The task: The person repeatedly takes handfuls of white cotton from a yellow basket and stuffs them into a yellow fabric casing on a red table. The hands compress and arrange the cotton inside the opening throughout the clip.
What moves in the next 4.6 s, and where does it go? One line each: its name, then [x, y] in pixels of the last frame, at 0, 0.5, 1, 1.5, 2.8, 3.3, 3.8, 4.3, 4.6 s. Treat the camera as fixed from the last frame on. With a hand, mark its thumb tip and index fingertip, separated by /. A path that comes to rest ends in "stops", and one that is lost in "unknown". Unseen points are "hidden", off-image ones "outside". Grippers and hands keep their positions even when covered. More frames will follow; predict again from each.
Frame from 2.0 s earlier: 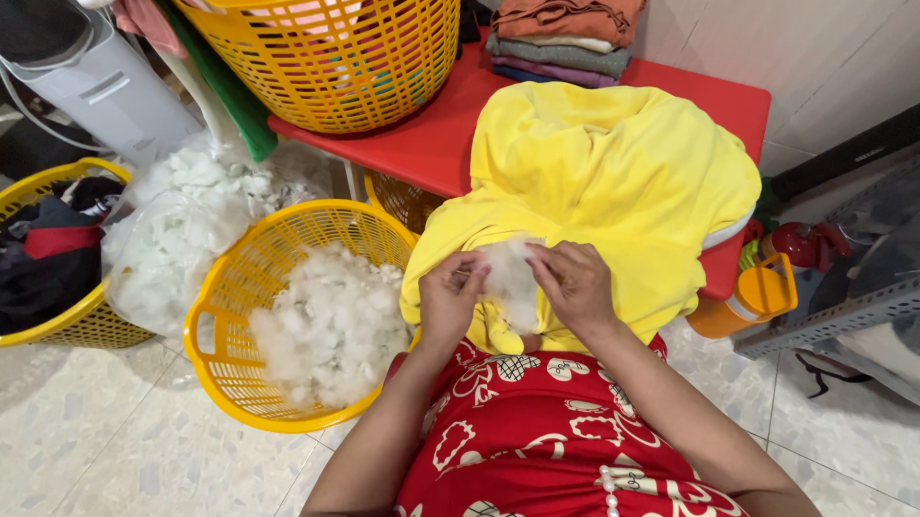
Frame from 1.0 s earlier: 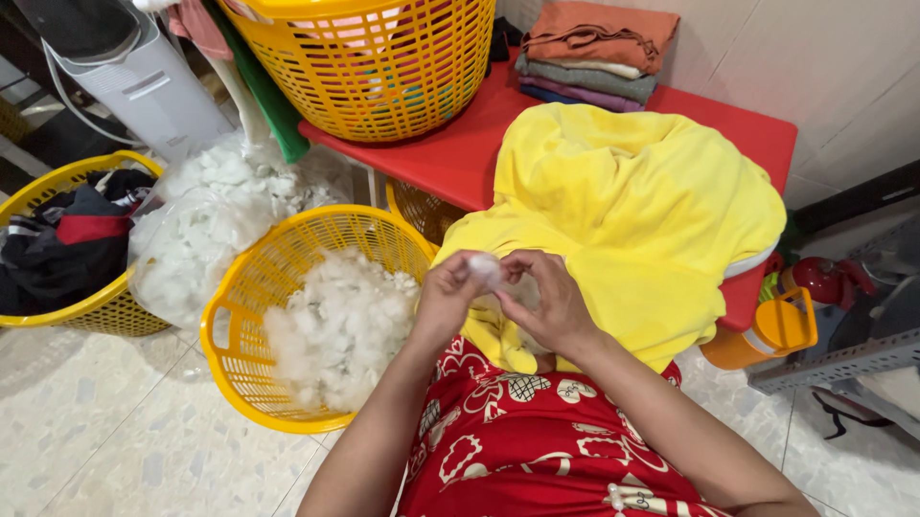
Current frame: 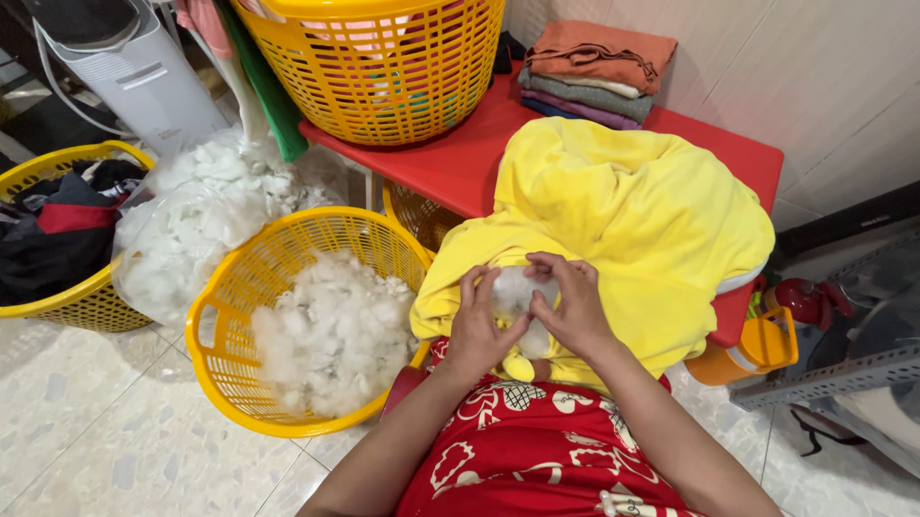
yellow fabric casing: [607, 247] [612, 250] [610, 244] [619, 256] [611, 243] [590, 231] [601, 236] [616, 255] [622, 247]
white cotton tuft: [506, 286] [498, 288] [482, 285] [472, 292] [350, 278] hidden hidden hidden hidden
left hand: [523, 314]/[495, 270] [502, 286]/[499, 278] [476, 279]/[481, 277] [470, 284]/[474, 281] [365, 275]/[363, 271] [387, 334]/[347, 322] [464, 303]/[453, 280] [516, 290]/[508, 284] [491, 285]/[488, 283]
right hand: [531, 297]/[528, 259] [516, 308]/[515, 272] [501, 309]/[502, 272] [503, 302]/[498, 266] [503, 311]/[492, 288] [506, 305]/[494, 279] [517, 298]/[512, 266] stops

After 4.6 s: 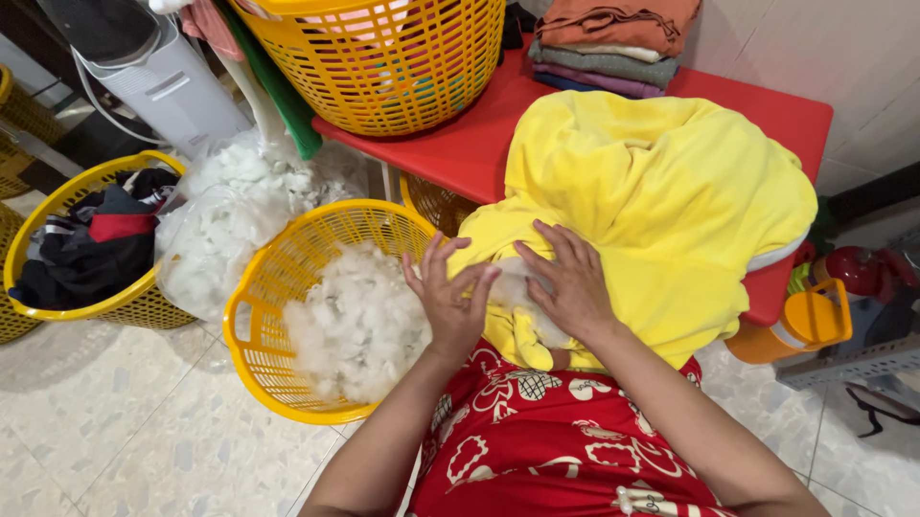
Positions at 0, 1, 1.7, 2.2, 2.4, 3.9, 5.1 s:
yellow fabric casing: [632, 227] [625, 235] [617, 230] stops
white cotton tuft: hidden [475, 260] [446, 236] hidden hidden hidden hidden
left hand: [495, 273]/[492, 271] [481, 280]/[471, 252] [433, 239]/[434, 233] [372, 275]/[342, 265] [415, 258]/[409, 244] [473, 260]/[471, 242] [500, 264]/[495, 264]
right hand: [527, 285]/[518, 248] [509, 268]/[510, 261] [531, 271]/[529, 257] [545, 273]/[542, 259] [543, 280]/[541, 258] [528, 344]/[521, 315] [526, 306]/[518, 271]

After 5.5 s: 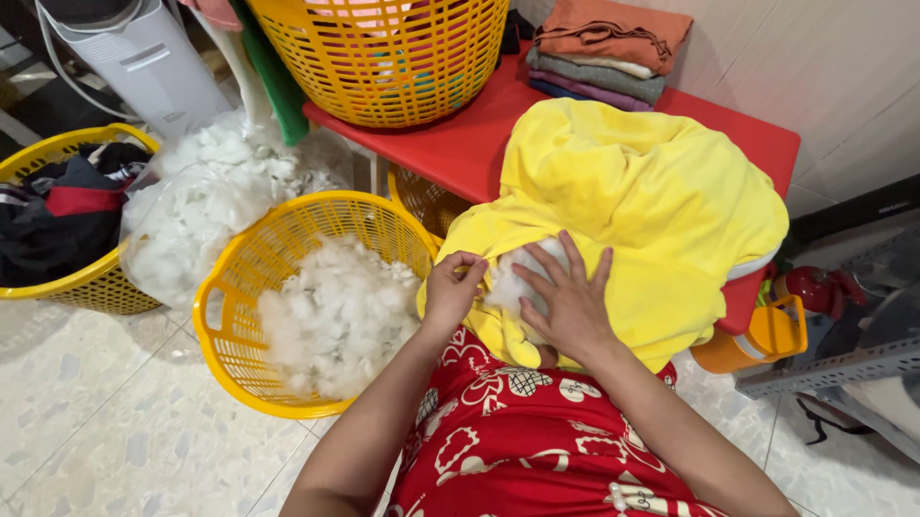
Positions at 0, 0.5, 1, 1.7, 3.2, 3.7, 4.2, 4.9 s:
white cotton tuft: hidden hidden hidden hidden [485, 288] [486, 291] [455, 281] hidden
left hand: [483, 263]/[483, 263] [489, 277]/[483, 270] [479, 278]/[470, 265] [483, 278]/[486, 281] [482, 285]/[479, 285] [480, 283]/[475, 283] [432, 269]/[428, 270] [379, 303]/[358, 293]
right hand: [522, 304]/[516, 269] [513, 301]/[503, 280] [518, 308]/[512, 266] [508, 299]/[508, 285] [514, 306]/[510, 279] [502, 309]/[502, 294] [505, 305]/[507, 292] [525, 298]/[518, 259]

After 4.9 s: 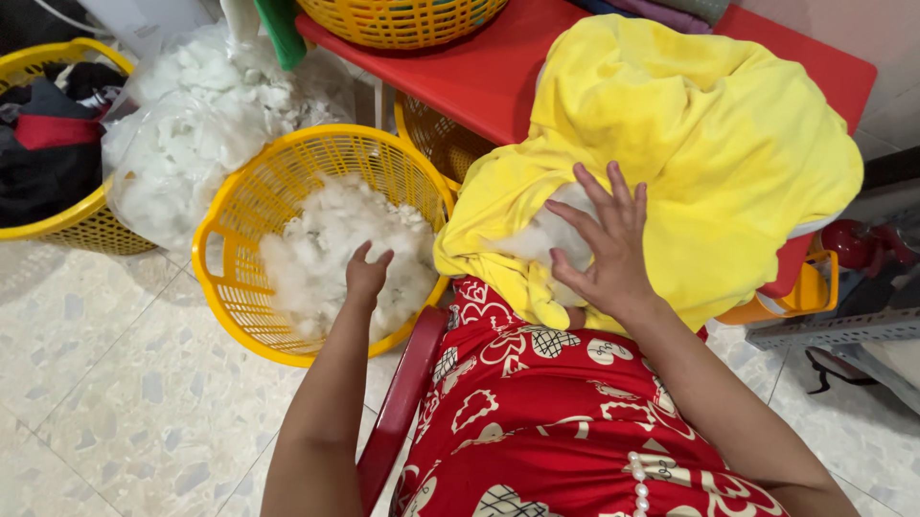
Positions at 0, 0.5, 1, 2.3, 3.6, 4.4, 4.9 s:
white cotton tuft: hidden hidden [525, 240] [361, 215] hidden hidden hidden
left hand: [391, 250]/[369, 238] [537, 269]/[528, 218] [508, 244]/[518, 234] [372, 207]/[370, 207] [539, 202]/[539, 205] [571, 246]/[580, 202] [562, 248]/[567, 201]
right hand: [555, 254]/[550, 211] [548, 261]/[545, 212] [534, 257]/[520, 222] [525, 258]/[525, 250] [568, 218]/[575, 207] [588, 243]/[594, 238] [576, 260]/[591, 217]

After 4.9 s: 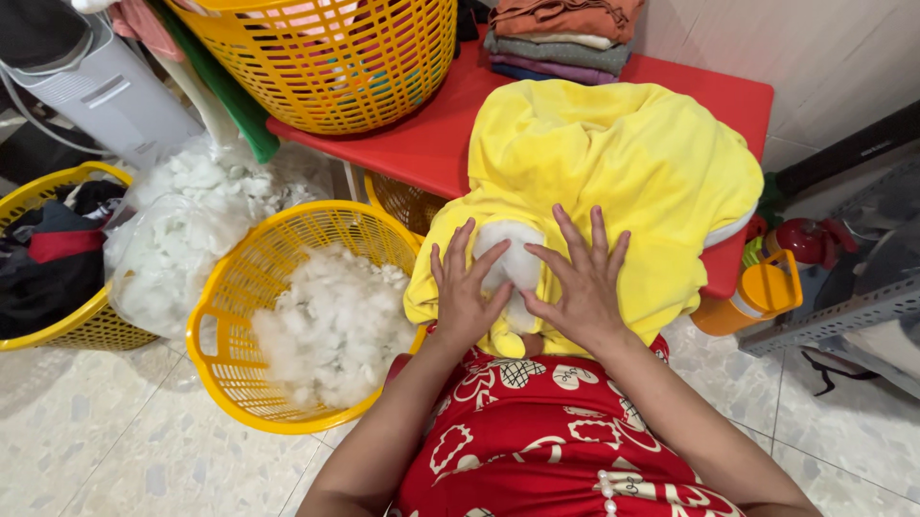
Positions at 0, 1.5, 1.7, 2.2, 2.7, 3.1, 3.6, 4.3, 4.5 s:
yellow fabric casing: [592, 211] [592, 214] [596, 215] [593, 213] [594, 208] [594, 216] [599, 210] [584, 206] [563, 191]
white cotton tuft: hidden [528, 257] [544, 259] [498, 256] [470, 274] [467, 283] [397, 259] hidden hidden
left hand: [512, 284]/[506, 242] [515, 288]/[502, 251] [524, 289]/[508, 245] [489, 266]/[502, 239] [458, 285]/[469, 266] [464, 289]/[471, 271] [391, 270]/[391, 249] [371, 326]/[339, 306] [388, 330]/[342, 305]
right hand: [523, 294]/[529, 253] [541, 275]/[538, 258] [538, 274]/[540, 248] [550, 262]/[543, 233] [511, 291]/[503, 267] [486, 308]/[471, 258] [493, 294]/[492, 284] [495, 310]/[480, 272] [503, 307]/[492, 264]

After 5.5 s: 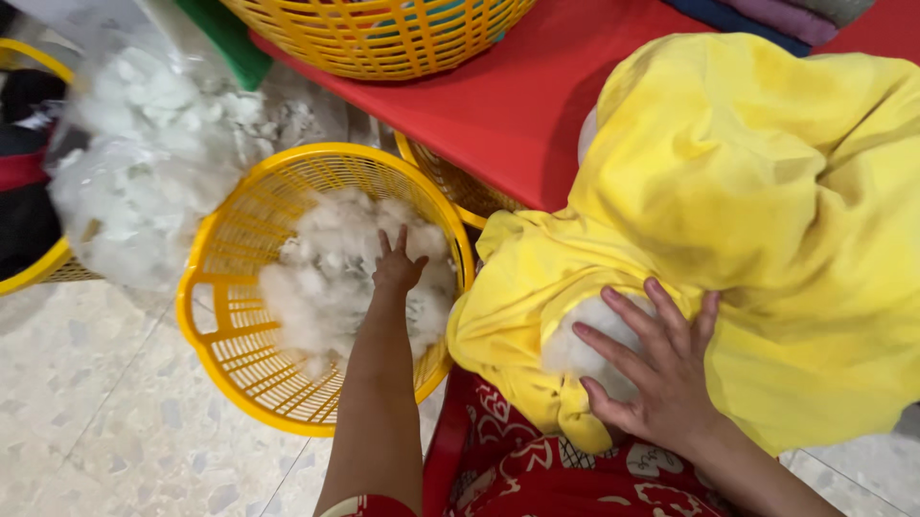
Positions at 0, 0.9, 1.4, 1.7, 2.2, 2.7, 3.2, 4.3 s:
yellow fabric casing: [733, 244] [828, 344] [789, 309] [775, 317] [810, 336] [798, 335] [807, 347] [789, 329]
white cotton tuft: hidden hidden hidden hidden hidden [572, 403] [551, 341] [558, 324]
left hand: [426, 260]/[402, 225] [631, 373]/[625, 308] [626, 386]/[627, 332] [636, 392]/[634, 328] [624, 381]/[632, 320] [546, 394]/[564, 390] [538, 360]/[562, 317] [558, 328]/[567, 295]
right hand: [584, 377]/[579, 331] [653, 385]/[687, 341] [653, 377]/[684, 340] [649, 374]/[655, 360] [635, 459]/[637, 449] [629, 400]/[649, 363] [624, 399]/[651, 347] [628, 451]/[627, 441]

